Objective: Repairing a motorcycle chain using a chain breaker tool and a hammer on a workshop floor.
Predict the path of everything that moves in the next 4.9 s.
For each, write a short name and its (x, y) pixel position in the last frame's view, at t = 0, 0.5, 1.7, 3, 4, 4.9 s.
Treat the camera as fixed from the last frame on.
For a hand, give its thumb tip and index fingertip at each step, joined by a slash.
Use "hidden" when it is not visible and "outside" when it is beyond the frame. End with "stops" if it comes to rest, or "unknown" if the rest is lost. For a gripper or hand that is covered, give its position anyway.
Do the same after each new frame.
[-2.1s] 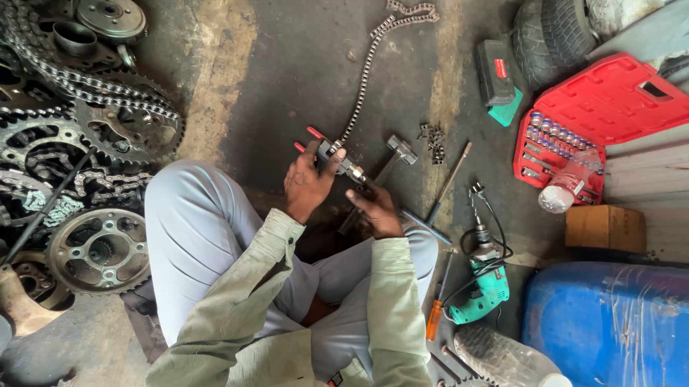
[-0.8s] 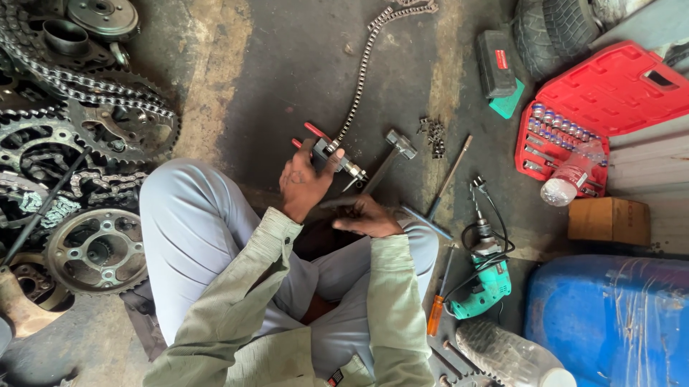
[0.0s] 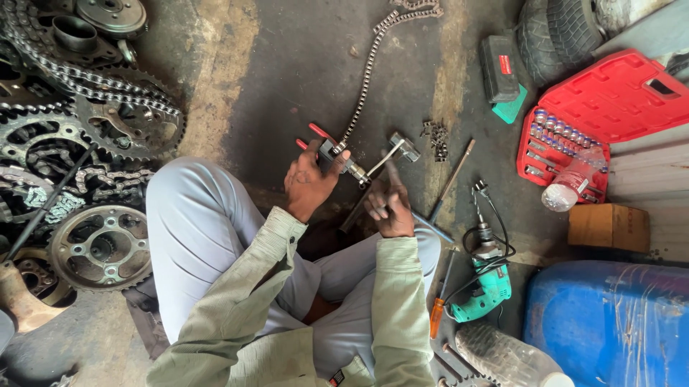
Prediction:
right hand: (396, 197)/(383, 154) (364, 229)/(337, 212) (349, 225)/(331, 213) (359, 185)/(374, 163) (400, 187)/(347, 195) (427, 182)/(371, 158)

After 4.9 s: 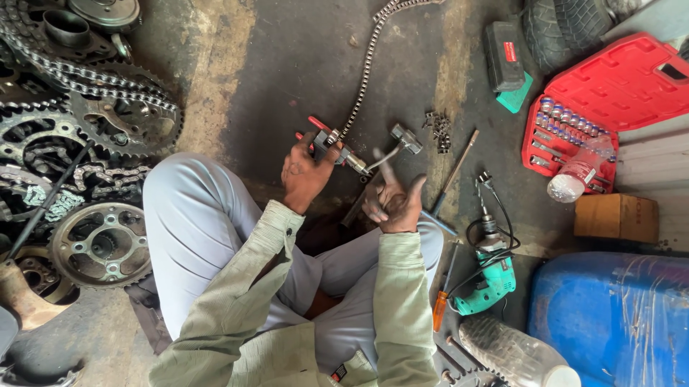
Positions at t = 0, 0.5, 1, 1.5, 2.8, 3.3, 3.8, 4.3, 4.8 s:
left hand: (342, 147)/(327, 144) (339, 144)/(328, 143) (338, 148)/(315, 135) (341, 143)/(313, 133) (343, 143)/(327, 142) (342, 142)/(329, 142) (342, 142)/(328, 141) (344, 142)/(320, 135) (346, 144)/(326, 137)
right hand: (430, 176)/(372, 151) (339, 203)/(347, 181) (387, 198)/(386, 145) (342, 196)/(350, 171) (398, 190)/(390, 147) (360, 185)/(358, 177) (384, 194)/(370, 165) (356, 180)/(353, 172) (361, 177)/(371, 164)

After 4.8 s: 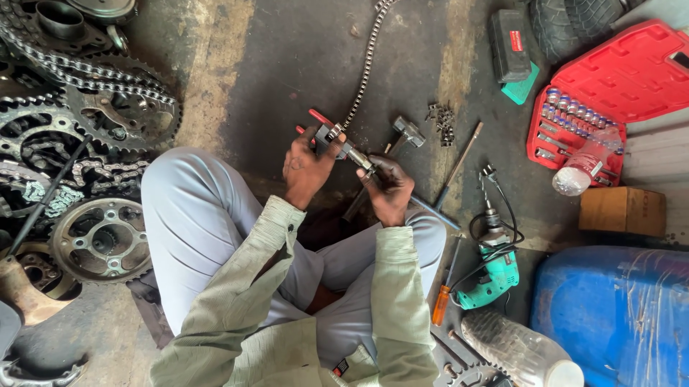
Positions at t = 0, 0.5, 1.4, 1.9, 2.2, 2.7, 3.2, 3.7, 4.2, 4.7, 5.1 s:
motorcycle roller chain: (369, 52) (367, 52) (368, 50) (369, 50) (369, 52) (368, 52) (367, 56) (366, 66) (367, 53) (388, 59) (369, 62)
chain breaker tool with T-handle: (355, 156) (357, 156) (358, 166) (352, 152) (356, 153) (354, 152) (356, 176) (326, 189) (331, 194) stops
left hand: (345, 139)/(325, 133) (349, 147)/(329, 124) (356, 158)/(334, 135) (341, 138)/(316, 130) (345, 139)/(313, 126) (344, 137)/(323, 132) (317, 133)/(304, 124) (297, 176)/(293, 173) (323, 151)/(315, 140) (332, 159)/(352, 143) (347, 177)/(352, 160)
right hand: (360, 172)/(371, 159) (364, 172)/(375, 158) (388, 158)/(360, 179) (395, 157)/(398, 145) (391, 155)/(363, 165) (379, 160)/(367, 145) (347, 174)/(354, 169) (322, 183)/(331, 174) (336, 176)/(343, 167) (351, 165)/(361, 147) (343, 175)/(349, 165)

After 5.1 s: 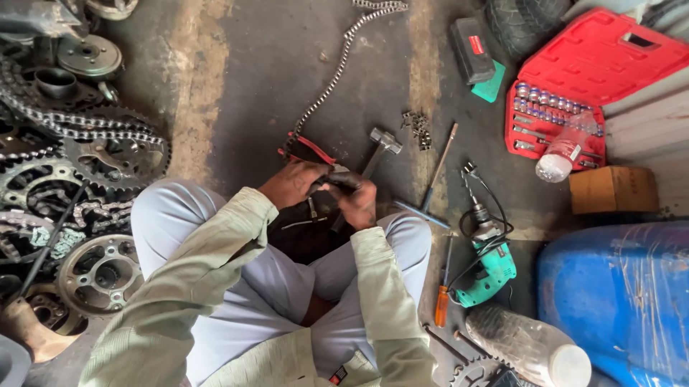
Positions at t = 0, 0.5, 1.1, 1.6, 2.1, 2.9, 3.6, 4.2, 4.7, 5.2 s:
motorcycle roller chain: (335, 78) (317, 77) (310, 80) (305, 78) (314, 70) (329, 62) (334, 79) (331, 69) (315, 83) (310, 79)
red-handled pliers: (317, 155) (317, 155) (328, 157) (318, 174) (370, 158) (307, 233) outside (365, 187) (329, 206) (321, 198)
left hand: (329, 188)/(332, 171) (278, 146)/(286, 139) (296, 162)/(296, 158) (294, 149)/(299, 141) (298, 160)/(305, 151) (303, 165)/(307, 152) (319, 168)/(320, 149) (325, 161)/(328, 150) (300, 161)/(306, 153) (300, 163)/(301, 164)
right hand: (325, 186)/(330, 177) (306, 189)/(318, 161) (318, 159)/(335, 150) (308, 169)/(328, 164) (381, 153)/(370, 141) (306, 264)/(263, 169) outside (368, 183)/(360, 178) (325, 202)/(322, 203) (318, 202)/(313, 202)

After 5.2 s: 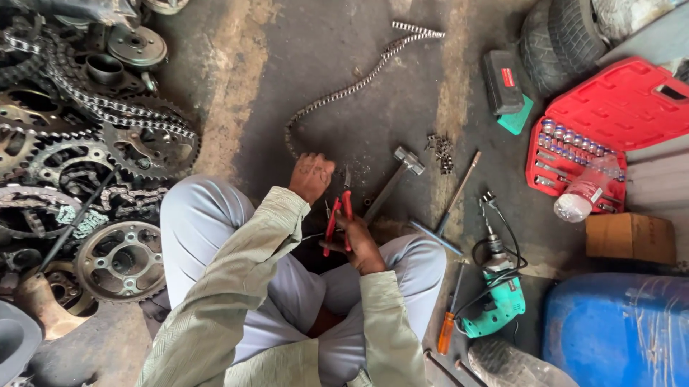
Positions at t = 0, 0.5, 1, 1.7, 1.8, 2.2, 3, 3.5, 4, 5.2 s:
motorcycle roller chain: (342, 92) (342, 91) (342, 93) (344, 89) (345, 87) (339, 78) (338, 78) (336, 79) (344, 75) (342, 73)
red-handled pliers: (341, 207) (344, 205) (346, 202) (352, 195) (353, 195) (353, 197) (349, 199) (347, 195) (351, 195) (418, 175)
left hand: (324, 172)/(325, 173) (324, 172)/(324, 173) (325, 168)/(329, 165) (363, 193)/(345, 161) (361, 193)/(345, 164) (359, 197)/(340, 164) (353, 194)/(325, 157) (354, 193)/(324, 182) (358, 181)/(344, 166) (312, 188)/(321, 179)
right hand: (338, 212)/(332, 211) (336, 214)/(334, 216) (329, 217)/(333, 210) (334, 226)/(342, 205) (334, 226)/(340, 205) (338, 231)/(340, 208) (338, 227)/(342, 204) (331, 224)/(353, 199) (346, 223)/(340, 212) (418, 170)/(404, 170)

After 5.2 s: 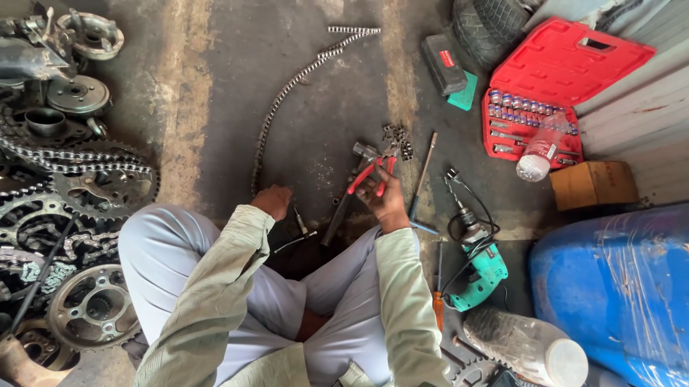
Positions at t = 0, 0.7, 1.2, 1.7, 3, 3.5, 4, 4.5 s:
motorcycle roller chain: (291, 84) (295, 83) (301, 82) (291, 83) (277, 92) (282, 97) stops
red-handled pliers: (378, 168) (396, 152) (340, 174) (355, 180) (362, 173) stops
left hand: (282, 200)/(290, 189) (286, 196)/(291, 188) (281, 187)/(284, 180) (281, 182)/(283, 174) (283, 182)/(287, 181) (289, 189)/(286, 197) (286, 188)/(286, 193) (281, 181)/(284, 177)
right hand: (379, 164)/(365, 166) (402, 153)/(387, 145) (325, 189)/(338, 171) (355, 168)/(354, 175) (346, 189)/(346, 193) (316, 189)/(318, 181) (307, 204)/(306, 187) (314, 183)/(317, 174)

